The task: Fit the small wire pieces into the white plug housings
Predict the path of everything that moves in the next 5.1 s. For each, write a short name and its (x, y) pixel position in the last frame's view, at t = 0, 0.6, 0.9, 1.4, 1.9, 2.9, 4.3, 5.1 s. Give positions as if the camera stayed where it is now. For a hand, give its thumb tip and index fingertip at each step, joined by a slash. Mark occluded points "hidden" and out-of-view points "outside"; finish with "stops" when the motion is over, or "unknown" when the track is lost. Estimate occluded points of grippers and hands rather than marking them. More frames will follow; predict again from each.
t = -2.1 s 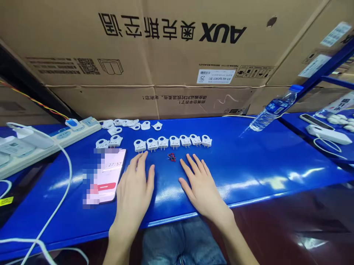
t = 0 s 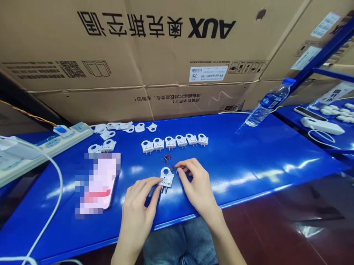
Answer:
white plug housing: (167, 177) (170, 181) (171, 181) (171, 182) (170, 180) (132, 167) (131, 152) (131, 152)
white plug housing: (147, 146) (147, 146) (147, 146) (147, 146) (147, 146) (147, 146) (143, 148) (158, 170)
left hand: (159, 186)/(162, 181) (164, 190)/(168, 183) (165, 191)/(168, 183) (164, 191)/(166, 185) (163, 189)/(164, 183) (146, 180)/(139, 166) (148, 162)/(146, 147) (152, 178)/(157, 172)
right hand: (182, 168)/(175, 167) (172, 177)/(169, 179) (172, 178)/(169, 180) (176, 176)/(168, 178) (177, 176)/(167, 172) (175, 179)/(168, 170) (175, 179)/(169, 173) (177, 175)/(173, 177)

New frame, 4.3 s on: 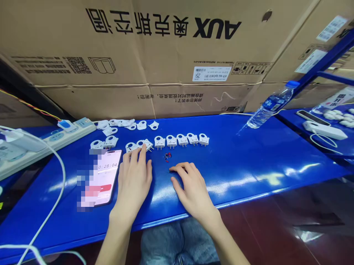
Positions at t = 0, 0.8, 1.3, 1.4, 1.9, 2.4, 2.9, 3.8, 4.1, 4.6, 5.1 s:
white plug housing: (145, 145) (159, 167) (170, 170) (171, 170) (174, 173) (176, 175) (176, 175) (151, 164) (150, 163) (148, 157) (148, 153)
left hand: (150, 159)/(148, 144) (153, 175)/(158, 169) (161, 179)/(169, 175) (161, 180)/(170, 174) (165, 182)/(171, 174) (167, 184)/(175, 177) (167, 183)/(173, 176) (148, 172)/(146, 165) (149, 173)/(152, 167) (152, 173)/(148, 159) (156, 172)/(151, 156)
right hand: (175, 177)/(170, 171) (178, 173)/(174, 174) (182, 169)/(178, 171) (182, 168)/(178, 171) (184, 168)/(180, 170) (179, 171)/(176, 174) (178, 173)/(176, 174) (181, 174)/(175, 171) stops

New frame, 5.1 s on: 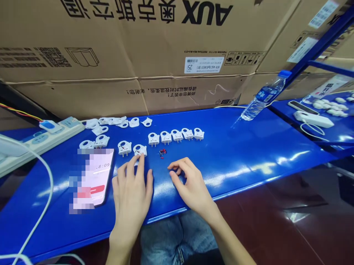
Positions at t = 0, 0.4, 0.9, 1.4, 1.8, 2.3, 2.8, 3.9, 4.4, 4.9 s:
white plug housing: (140, 151) (139, 144) stops
white plug housing: (154, 138) (154, 138) (154, 138) (152, 153) (150, 161) (166, 169) (169, 173) (170, 172) (155, 164) (148, 161)
left hand: (150, 170)/(145, 154) (152, 160)/(143, 146) (150, 156)/(154, 140) (151, 162)/(155, 155) (147, 170)/(148, 164) (159, 177)/(164, 172) (161, 181)/(168, 174) (165, 182)/(167, 176) (151, 172)/(152, 170) (148, 172)/(150, 166)
right hand: (173, 171)/(168, 170) (173, 172)/(167, 170) (174, 176)/(163, 158) (172, 178)/(159, 160) (170, 175)/(160, 167) (176, 167)/(167, 162) stops

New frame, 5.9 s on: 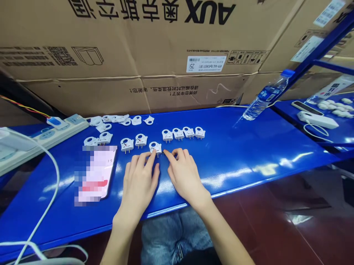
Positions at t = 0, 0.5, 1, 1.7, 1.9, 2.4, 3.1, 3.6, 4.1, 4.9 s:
white plug housing: (155, 148) (155, 141) (154, 137) stops
white plug housing: (167, 135) (167, 135) (167, 135) (168, 143) (166, 148) (163, 157) (172, 162) stops
bunch of small red and black wire pieces: (165, 155) (166, 158) (167, 161) (170, 160) (168, 164) stops
left hand: (157, 164)/(157, 150) (157, 156)/(157, 144) (156, 150)/(155, 137) (164, 147)/(166, 145) (163, 153)/(165, 150) (159, 165)/(160, 159) (166, 173)/(172, 165) stops
right hand: (172, 164)/(165, 150) (173, 165)/(166, 156) (173, 164)/(168, 162) (176, 161)/(172, 161) (178, 159)/(175, 154) (176, 159)/(168, 157) (179, 158)/(172, 158) (176, 160)/(170, 160) (177, 160)/(171, 161) (180, 160)/(170, 156)

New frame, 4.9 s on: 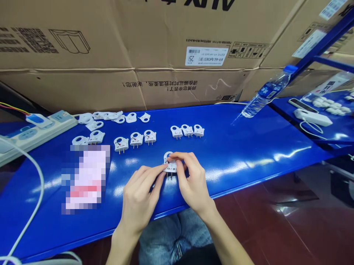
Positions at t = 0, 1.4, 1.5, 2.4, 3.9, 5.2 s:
white plug housing: (170, 163) (163, 138) (162, 138) (162, 131) stops
white plug housing: (176, 131) (176, 131) (176, 131) (176, 131) (172, 138) (168, 142)
left hand: (164, 174)/(169, 166) (160, 141)/(160, 139) (160, 139)/(160, 137) (161, 134)/(162, 137) (166, 144)/(170, 143) (164, 148)/(166, 143)
right hand: (179, 162)/(169, 157) (173, 166)/(168, 157) (172, 167)/(167, 159) (171, 166)/(169, 166) (178, 143)/(168, 141) (168, 138)/(166, 139)

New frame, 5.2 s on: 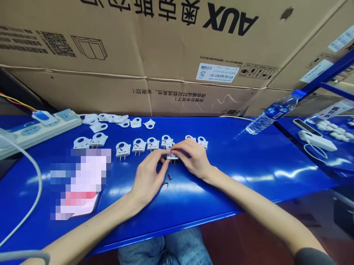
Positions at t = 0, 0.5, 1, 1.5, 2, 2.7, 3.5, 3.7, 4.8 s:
white plug housing: (173, 154) (175, 154) (169, 149) (170, 148) (179, 139) stops
white plug housing: (190, 138) (190, 138) (190, 138) (190, 138) (190, 138) (191, 141) (174, 152) stops
left hand: (167, 159)/(170, 155) (169, 160)/(171, 156) (165, 156)/(166, 152) (167, 154)/(167, 149) (167, 161)/(169, 164) (160, 149)/(161, 149) (169, 158)/(171, 153) stops
right hand: (173, 150)/(170, 151) (179, 146)/(171, 145) (175, 157)/(173, 151) (176, 154)/(173, 151) (184, 143)/(182, 140) (198, 148)/(193, 144) (177, 157)/(175, 154) (177, 155)/(176, 152) (181, 154)/(181, 155)

